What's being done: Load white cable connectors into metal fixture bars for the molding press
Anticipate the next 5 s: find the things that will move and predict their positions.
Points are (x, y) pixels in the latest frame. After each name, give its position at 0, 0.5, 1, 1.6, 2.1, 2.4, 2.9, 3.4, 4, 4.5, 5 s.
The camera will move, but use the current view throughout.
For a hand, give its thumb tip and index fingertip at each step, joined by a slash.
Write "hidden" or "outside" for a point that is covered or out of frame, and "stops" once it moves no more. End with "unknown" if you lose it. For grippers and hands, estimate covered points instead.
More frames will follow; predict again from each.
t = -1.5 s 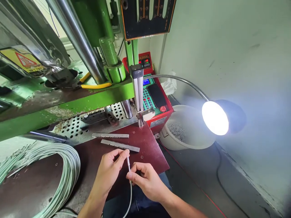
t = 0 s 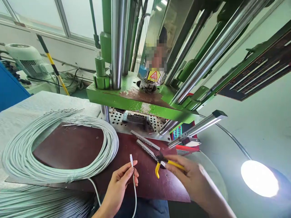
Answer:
white cable with connector: (131, 160) (133, 158) (131, 156) (132, 156) (135, 156) (154, 164) (173, 179) (185, 182) (185, 182) (177, 185) (171, 187)
yellow-handled cutters: (164, 163) (156, 178) (146, 129) (164, 150) (190, 178) (240, 204) (187, 178) (197, 178) (200, 182) (185, 175) (179, 174)
left hand: (135, 168)/(138, 162) (135, 164)/(139, 161) (133, 163)/(138, 163) (134, 163)/(139, 163) (138, 164)/(140, 164) (157, 172)/(156, 172) (173, 186)/(174, 187) (183, 195)/(183, 191) (184, 191)/(182, 189) (181, 199)/(185, 198) (178, 197)/(180, 197)
right hand: (166, 168)/(164, 161) (153, 180)/(152, 177) (147, 130)/(144, 128) (127, 113)/(131, 116) (184, 168)/(184, 165) (227, 190)/(225, 190) (178, 174)/(174, 180) (191, 175)/(183, 180) (194, 176)/(186, 182) (177, 177)/(172, 179) (172, 178)/(167, 174)

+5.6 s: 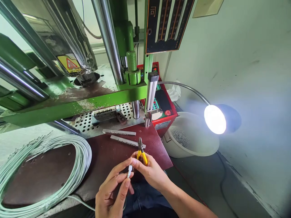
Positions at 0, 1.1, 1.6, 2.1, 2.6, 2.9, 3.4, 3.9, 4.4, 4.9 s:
white cable with connector: (130, 171) (123, 166) (123, 166) (123, 165) (126, 160) (125, 160) (127, 160) (125, 157) (124, 156) (124, 155)
yellow-handled cutters: (141, 153) (137, 170) (137, 170) (137, 169) (140, 173) (140, 165) (140, 166) (138, 164) (138, 163) (137, 163)
left hand: (129, 180)/(134, 180) (120, 173)/(127, 170) (121, 173)/(127, 169) (122, 173)/(127, 168) (120, 171)/(125, 166) (120, 167)/(124, 165) (124, 169)/(129, 165) (124, 166)/(129, 164) (123, 166)/(129, 162) (122, 166)/(128, 162)
right hand: (131, 161)/(132, 165) (134, 178)/(134, 162) (134, 179)/(134, 164) (134, 176)/(135, 161) (134, 182)/(136, 181) (142, 171)/(138, 154) (141, 166)/(136, 150) (136, 169)/(135, 153) (135, 166)/(135, 151) (133, 166)/(134, 152)

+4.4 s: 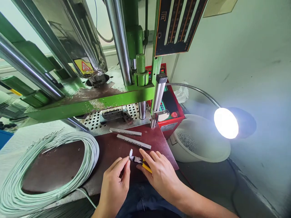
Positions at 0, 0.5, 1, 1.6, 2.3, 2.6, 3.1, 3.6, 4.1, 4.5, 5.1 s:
white cable with connector: (130, 154) (130, 153) (130, 152) (128, 151) (128, 151) (127, 149) (124, 148) (130, 153) (132, 155) (132, 154) (131, 156)
yellow-handled cutters: (143, 163) (142, 162) (141, 164) (140, 162) (140, 162) (139, 160) (142, 173) (142, 158) (143, 164) (143, 159) (141, 160)
left hand: (129, 164)/(134, 161) (128, 164)/(134, 160) (130, 162)/(135, 162) (129, 163)/(132, 158) (129, 161)/(132, 155) (128, 161)/(132, 153) (123, 156)/(128, 153) (132, 160)/(134, 168) (131, 161)/(136, 165) (133, 161)/(137, 165) (132, 162)/(134, 169)
right hand: (140, 166)/(140, 150) (138, 165)/(139, 151) (138, 166)/(138, 160) (139, 164)/(139, 152) (139, 163)/(140, 152) (138, 162)/(139, 154) (136, 180)/(140, 183) (142, 159)/(140, 146) (138, 170)/(142, 173) (142, 162)/(142, 151) (142, 161)/(141, 148)

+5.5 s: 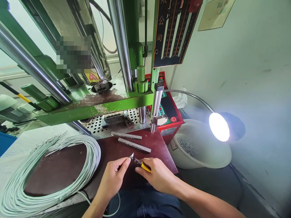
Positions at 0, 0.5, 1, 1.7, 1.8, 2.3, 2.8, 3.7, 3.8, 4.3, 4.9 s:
yellow-handled cutters: (142, 165) (141, 161) (140, 161) (141, 160) (142, 159) (141, 163) (140, 159) (140, 157) (139, 157) (140, 159) (140, 161)
left hand: (132, 160)/(129, 173) (131, 159)/(126, 174) (131, 159)/(132, 167) (128, 158)/(134, 155) (129, 158)/(134, 155) (131, 158)/(130, 171) (128, 161)/(131, 156) (128, 159)/(132, 160) (128, 160)/(133, 164) (130, 157)/(127, 170) (130, 158)/(127, 170)
right hand: (136, 170)/(143, 174) (141, 162)/(140, 150) (139, 162)/(139, 153) (140, 162)/(140, 155) (143, 160)/(141, 148) (133, 170)/(143, 177) (143, 162)/(140, 146) (140, 158)/(137, 144) (140, 160)/(138, 149) (139, 160)/(138, 153) (135, 164)/(140, 166)

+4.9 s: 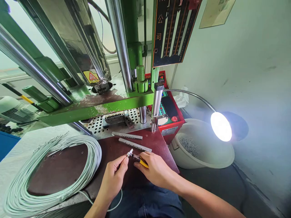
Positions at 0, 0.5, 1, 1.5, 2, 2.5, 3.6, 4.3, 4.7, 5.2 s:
white cable with connector: (130, 153) (132, 153) (134, 157) (136, 159) (130, 153) (130, 153) (130, 154) (129, 152) (129, 150) (127, 152)
yellow-handled cutters: (141, 161) (141, 157) (150, 149) (144, 149) (143, 157) (142, 158) (142, 163) (141, 161) (138, 157) (148, 151)
left hand: (130, 158)/(127, 170) (133, 160)/(132, 169) (134, 161)/(136, 171) (137, 164)/(138, 172) (129, 159)/(132, 160) (130, 158)/(132, 159) (130, 160)/(133, 166) (130, 158)/(133, 158) (130, 161)/(131, 152) (127, 160)/(129, 154)
right hand: (135, 164)/(141, 166) (142, 159)/(141, 156) (142, 154)/(140, 153) (137, 154)/(139, 160) (145, 158)/(139, 144) (145, 159)/(140, 145) (135, 169)/(141, 179) (134, 164)/(137, 165) (140, 157)/(138, 142) (140, 153)/(134, 157)

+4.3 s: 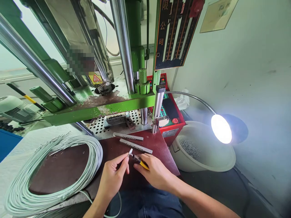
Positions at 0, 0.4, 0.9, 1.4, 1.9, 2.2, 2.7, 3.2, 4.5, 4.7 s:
white cable with connector: (130, 153) (130, 150) (128, 152) (130, 152) (130, 152) (130, 151) (131, 151) (133, 157) stops
yellow-handled cutters: (141, 162) (139, 158) (148, 152) (140, 158) (140, 158) (140, 158) (140, 157) (149, 158) (145, 163) (146, 168)
left hand: (132, 158)/(134, 159) (131, 161)/(132, 153) (128, 160)/(130, 155) (131, 159)/(132, 156) (131, 158)/(133, 156) (131, 159)/(133, 158) (132, 159)/(134, 159) (134, 162)/(137, 163) (128, 167)/(135, 161) (129, 166)/(134, 161)
right hand: (135, 165)/(137, 165) (141, 158)/(139, 143) (141, 154)/(135, 157) (142, 159)/(139, 146) (144, 160)/(140, 144) (143, 160)/(141, 143) (143, 159)/(141, 144) (143, 159)/(142, 156) (150, 166)/(145, 148) (141, 169)/(141, 165)

